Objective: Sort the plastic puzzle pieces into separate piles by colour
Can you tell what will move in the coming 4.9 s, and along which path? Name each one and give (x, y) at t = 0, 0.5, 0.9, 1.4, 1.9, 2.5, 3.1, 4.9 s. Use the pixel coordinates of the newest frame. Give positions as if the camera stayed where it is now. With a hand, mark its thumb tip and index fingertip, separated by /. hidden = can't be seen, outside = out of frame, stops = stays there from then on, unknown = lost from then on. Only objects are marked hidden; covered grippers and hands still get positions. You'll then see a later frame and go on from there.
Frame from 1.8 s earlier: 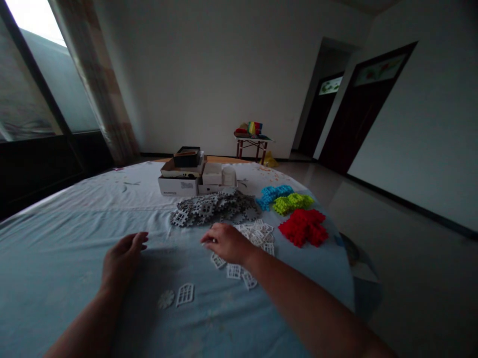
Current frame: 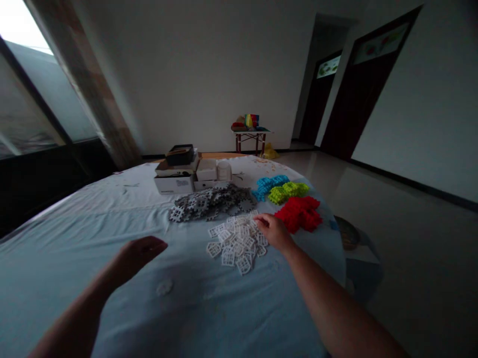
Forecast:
white flower-shaped plastic piece: (165, 287) (165, 286) (189, 248) hidden hidden hidden hidden hidden
right hand: (257, 221)/(253, 219) (255, 221)/(251, 220) (259, 217)/(253, 216) (261, 215)/(256, 213) (258, 218)/(252, 216) (257, 232)/(250, 228) (261, 228)/(257, 228) (259, 227)/(254, 229)

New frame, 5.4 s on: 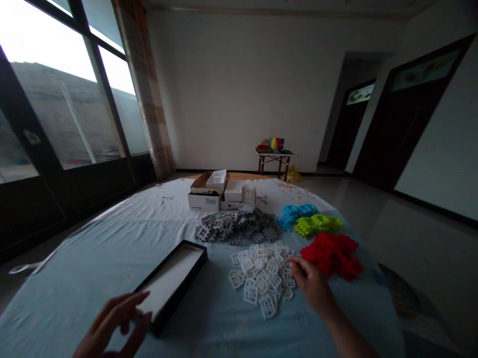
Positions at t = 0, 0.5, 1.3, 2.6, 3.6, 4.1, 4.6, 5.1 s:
shallow black box with white interior: (170, 283) (173, 294) (173, 298) (176, 305) (191, 265) (204, 275) (204, 283) (201, 287)
left hand: (140, 309)/(140, 285) (149, 273)/(155, 285) (175, 255)/(179, 251) (174, 257)/(178, 256) (162, 252)/(158, 242) (222, 295)/(217, 263) (221, 295)/(209, 258) (213, 297)/(208, 258)
right hand: (292, 264)/(286, 262) (258, 275)/(252, 271) (163, 354)/(167, 312) (158, 348)/(178, 283) (210, 271)/(213, 260) (226, 270)/(226, 261) (216, 281)/(223, 264) (208, 292)/(216, 272)

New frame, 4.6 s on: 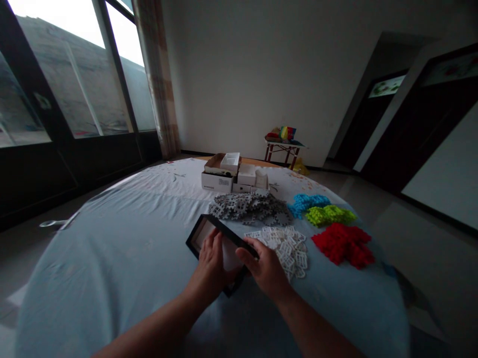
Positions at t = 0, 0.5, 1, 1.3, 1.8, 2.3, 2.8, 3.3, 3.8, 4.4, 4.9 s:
shallow black box with white interior: (221, 254) (218, 256) (219, 253) (219, 255) (217, 255) (215, 249) (216, 252) (215, 250) (218, 249) (220, 249) (222, 235)
left hand: (236, 265)/(227, 231) (229, 266)/(225, 232) (227, 252)/(218, 227) (212, 238)/(207, 226) (208, 234)/(206, 227) (231, 264)/(228, 240) (230, 265)/(224, 233) (227, 259)/(211, 223) (228, 242)/(213, 218) (215, 221)/(217, 221) (237, 259)/(234, 224)
right hand: (239, 252)/(241, 239) (232, 260)/(235, 245) (238, 253)/(237, 242) (235, 255)/(234, 243) (230, 258)/(230, 246) (240, 248)/(236, 239) (234, 252)/(234, 239) (237, 248)/(234, 239) (236, 249)/(234, 242) (236, 250)/(235, 244) (245, 244)/(243, 231)

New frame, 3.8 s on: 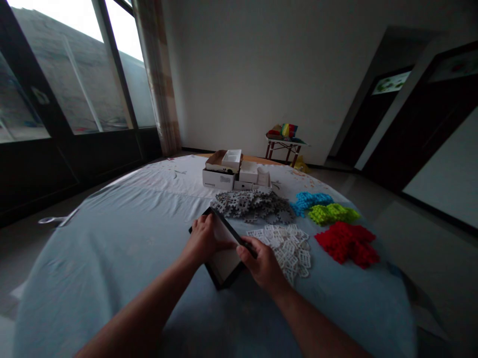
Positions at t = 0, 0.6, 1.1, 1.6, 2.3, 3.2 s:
shallow black box with white interior: (220, 248) (222, 247) (224, 233) (227, 239) (228, 229) (225, 228)
left hand: (230, 241)/(215, 216) (216, 219)/(218, 219) (239, 258)/(236, 222) (239, 256)/(232, 219) unknown
right hand: (239, 248)/(236, 240) (239, 249)/(237, 242) (248, 243)/(246, 229) (243, 246)/(245, 232) (248, 244)/(250, 227) (243, 244)/(245, 227)

